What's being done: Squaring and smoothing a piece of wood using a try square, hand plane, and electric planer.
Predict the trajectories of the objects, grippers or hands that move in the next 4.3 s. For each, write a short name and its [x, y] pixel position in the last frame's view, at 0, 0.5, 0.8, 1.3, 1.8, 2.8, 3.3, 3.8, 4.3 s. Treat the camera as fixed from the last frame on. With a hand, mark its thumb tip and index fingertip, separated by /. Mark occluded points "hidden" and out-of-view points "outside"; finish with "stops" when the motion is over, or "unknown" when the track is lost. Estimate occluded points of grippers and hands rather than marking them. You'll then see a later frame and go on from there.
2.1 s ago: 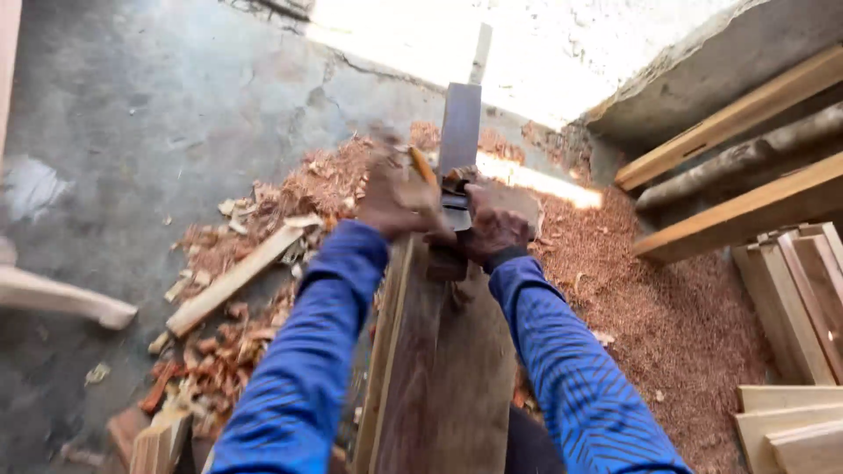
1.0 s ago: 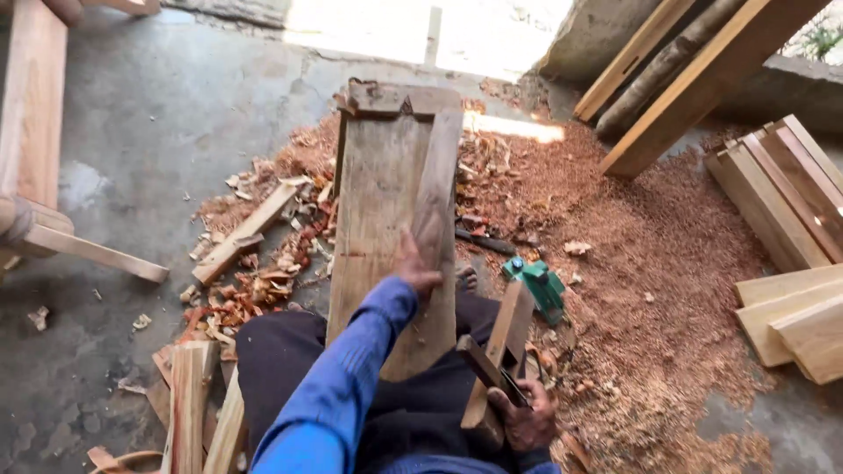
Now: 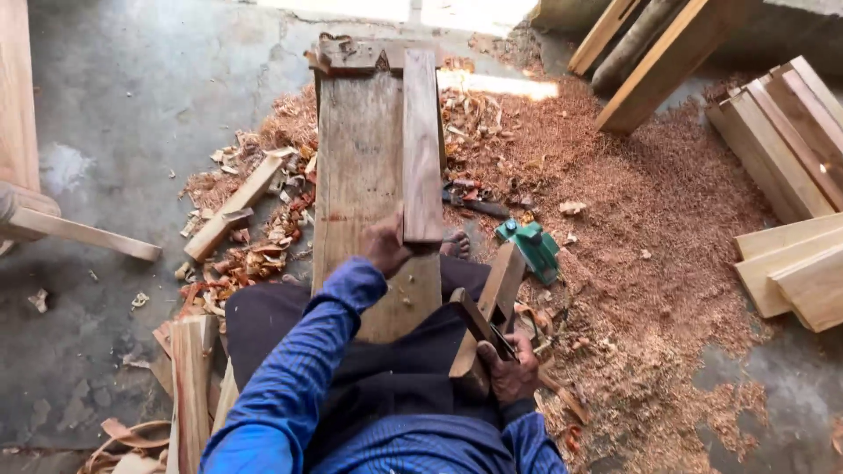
wooden hand plane: [487, 316] [475, 301] [476, 299] [466, 296] [439, 291] [464, 256] [390, 223] [398, 132] [395, 78]
squared brown piece of wood: [421, 147] [437, 98] [432, 99] [437, 100] [400, 111] [393, 162] [375, 140] stops
left hand: [431, 248]/[415, 210] [439, 143]/[432, 119] [433, 137]/[422, 121] [435, 137]/[425, 120] [420, 144]/[409, 123] [387, 261]/[392, 219] [399, 311]/[367, 242] [393, 190]/[375, 139] [395, 131]/[376, 87]
right hand: [479, 344]/[497, 342] [466, 324]/[492, 319] [462, 325]/[489, 321] [457, 320]/[480, 315] [436, 319]/[458, 309] [480, 306]/[486, 275] [387, 282]/[395, 246] [402, 179]/[405, 152] [396, 122]/[401, 99]

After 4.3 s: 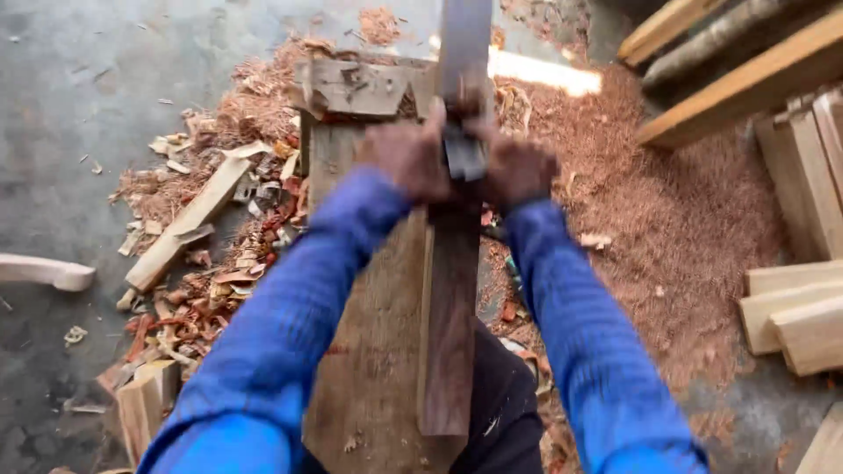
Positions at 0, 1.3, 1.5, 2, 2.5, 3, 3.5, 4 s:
wooden hand plane: [461, 105] [458, 349] [464, 385] [455, 410] [439, 119] [438, 128] [454, 203] [452, 321]
left hand: [455, 187]/[433, 116] [448, 416]/[451, 338] [450, 346]/[457, 330] outside/[423, 404] [437, 202]/[416, 128] [450, 145]/[432, 82] [446, 283]/[420, 192] [457, 419]/[422, 339]
right hand: [455, 166]/[464, 131] [446, 427]/[470, 371] [437, 467]/[470, 397] [464, 449]/[460, 414] [443, 168]/[466, 151] [453, 159]/[480, 116] [460, 264]/[472, 216] [463, 380]/[460, 352]

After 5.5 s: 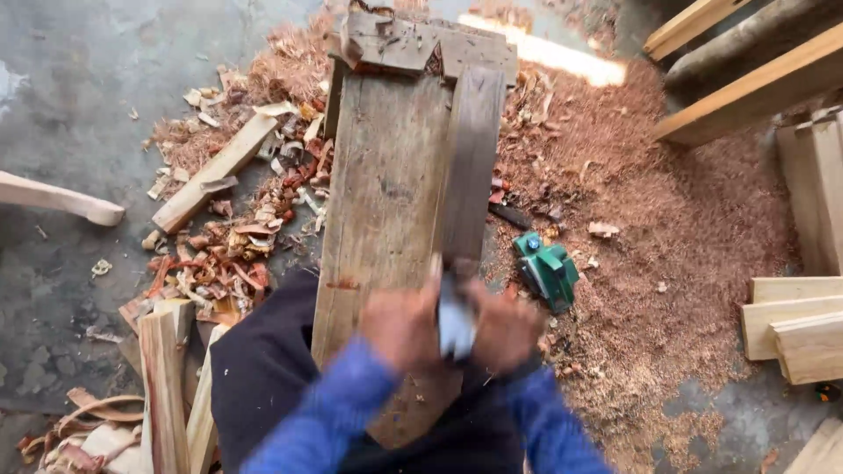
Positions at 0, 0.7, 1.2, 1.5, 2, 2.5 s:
wooden hand plane: [464, 244] [497, 8] [573, 169] [552, 335] [523, 415] [581, 436]
squared brown piece of wood: [479, 99] [479, 99] [479, 99] [479, 99] [544, 301] [537, 296]
long ribbon-like wood shaving: hidden [463, 66] [114, 33] [96, 255] [96, 255] hidden
left hand: [444, 333]/[431, 263] [453, 111]/[460, 83] [138, 136]/[232, 29] [446, 362]/[415, 277] [474, 348]/[473, 312] [445, 364]/[440, 317]
right hand: [465, 309]/[466, 277] [491, 104]/[504, 85] [532, 219]/[569, 194] [557, 357]/[559, 364] [528, 442]/[536, 424] [599, 458]/[584, 445]

